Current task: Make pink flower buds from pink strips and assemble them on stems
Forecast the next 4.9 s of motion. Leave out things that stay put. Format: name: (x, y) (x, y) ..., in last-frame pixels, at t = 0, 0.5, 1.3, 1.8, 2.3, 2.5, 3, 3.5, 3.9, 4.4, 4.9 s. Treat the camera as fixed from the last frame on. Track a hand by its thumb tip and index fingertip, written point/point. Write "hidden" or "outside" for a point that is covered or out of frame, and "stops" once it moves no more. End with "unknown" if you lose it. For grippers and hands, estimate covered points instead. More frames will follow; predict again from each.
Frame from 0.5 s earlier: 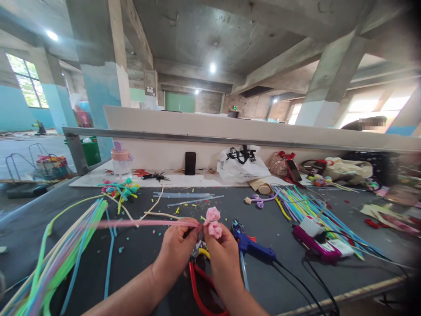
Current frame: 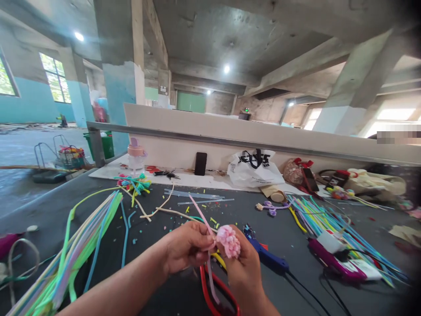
pink pipe-cleaner flower with stem: (222, 241) (231, 232) (224, 232) (227, 228) (227, 230) (229, 232) (252, 247) (247, 312) outside outside outside
left hand: (218, 242)/(215, 248) (224, 237)/(220, 237) (223, 234)/(213, 247) (219, 232)/(217, 239) (215, 249)/(222, 241) (217, 249)/(223, 247) (241, 248)/(234, 259) outside outside outside outside
right hand: (220, 242)/(216, 245) (226, 233)/(222, 229) (217, 236)/(221, 236) (219, 231)/(222, 235) (222, 235)/(222, 237) (223, 235)/(225, 237) (237, 245)/(242, 251) outside/(220, 301) outside outside outside

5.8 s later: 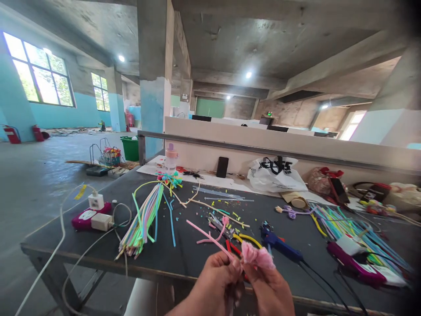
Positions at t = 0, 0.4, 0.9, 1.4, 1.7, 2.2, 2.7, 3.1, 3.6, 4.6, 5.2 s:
left hand: (242, 260)/(238, 270) (245, 277)/(248, 281) (243, 263)/(239, 268) (229, 258)/(235, 258) (227, 266)/(237, 262) (230, 268)/(240, 265) (242, 269)/(238, 274) (241, 273)/(238, 274) (232, 264)/(237, 268) (230, 276)/(239, 269) (239, 266)/(237, 275)
right hand: (242, 260)/(241, 248) (244, 269)/(237, 252) (244, 263)/(237, 254) (238, 257)/(236, 255) (241, 257)/(238, 254) (242, 259)/(238, 256) (242, 265)/(240, 269) (243, 266)/(239, 263) (242, 262)/(237, 261) (240, 263)/(237, 264) (239, 262)/(237, 259)

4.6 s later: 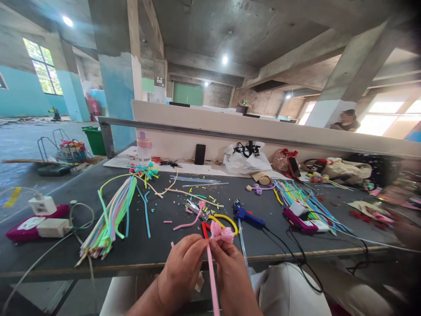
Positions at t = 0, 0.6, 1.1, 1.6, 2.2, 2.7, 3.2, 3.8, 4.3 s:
left hand: (201, 252)/(209, 244) (210, 241)/(209, 250) (213, 250)/(209, 254) (202, 245)/(208, 244) (201, 257)/(211, 249) (208, 245)/(207, 253) (210, 250)/(207, 256) (203, 253)/(210, 247) (202, 256)/(210, 248)

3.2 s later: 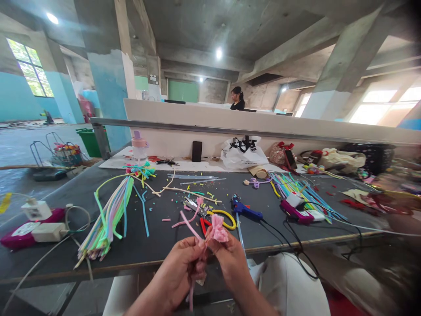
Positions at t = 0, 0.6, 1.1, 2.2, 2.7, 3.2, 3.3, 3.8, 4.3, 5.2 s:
left hand: (207, 245)/(204, 251) (201, 249)/(208, 242) (200, 251)/(207, 243) (209, 244)/(205, 252) (207, 237)/(207, 242) (202, 251)/(208, 246) (202, 253)/(209, 246) (206, 249)/(211, 250) (212, 247)/(210, 252) (198, 254)/(205, 248)

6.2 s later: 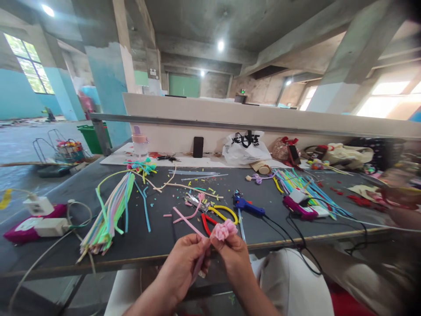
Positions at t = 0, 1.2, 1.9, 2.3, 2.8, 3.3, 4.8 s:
pink pipe-cleaner flower with stem: (220, 233) (221, 236) (224, 241) (218, 232) (222, 232) stops
left hand: (211, 239)/(209, 249) (201, 249)/(209, 248) (213, 252)/(209, 253) (200, 238)/(203, 242) (204, 242)/(208, 247) (214, 243)/(212, 252) (208, 241)/(211, 246)

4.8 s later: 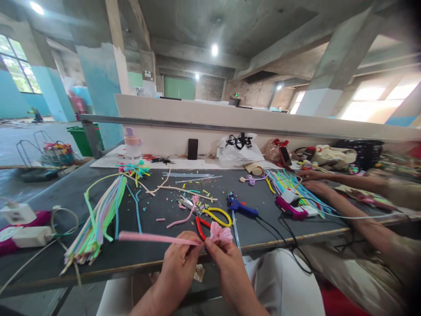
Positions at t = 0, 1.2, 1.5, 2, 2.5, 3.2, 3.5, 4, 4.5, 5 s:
pink pipe-cleaner flower with stem: (216, 235) (218, 240) (219, 247) (219, 239) (217, 240) (214, 237) (214, 234) (215, 233) (216, 241) (215, 241)
left hand: (200, 244)/(204, 249) (209, 247)/(210, 257) (210, 252)/(208, 261) (201, 251)/(208, 252) (203, 248)/(203, 255) (202, 246)/(200, 254) (194, 252)/(203, 251) (203, 247)/(203, 252) (207, 259)/(205, 265) (201, 258)/(206, 259)
right hand: (206, 239)/(204, 240) (207, 250)/(209, 250) (212, 254)/(213, 256) (206, 243)/(206, 245) (205, 244)/(208, 251) (208, 245)/(207, 247) (205, 241)/(203, 243) (205, 242)/(205, 245) (210, 253)/(209, 253) (203, 247)/(203, 249)

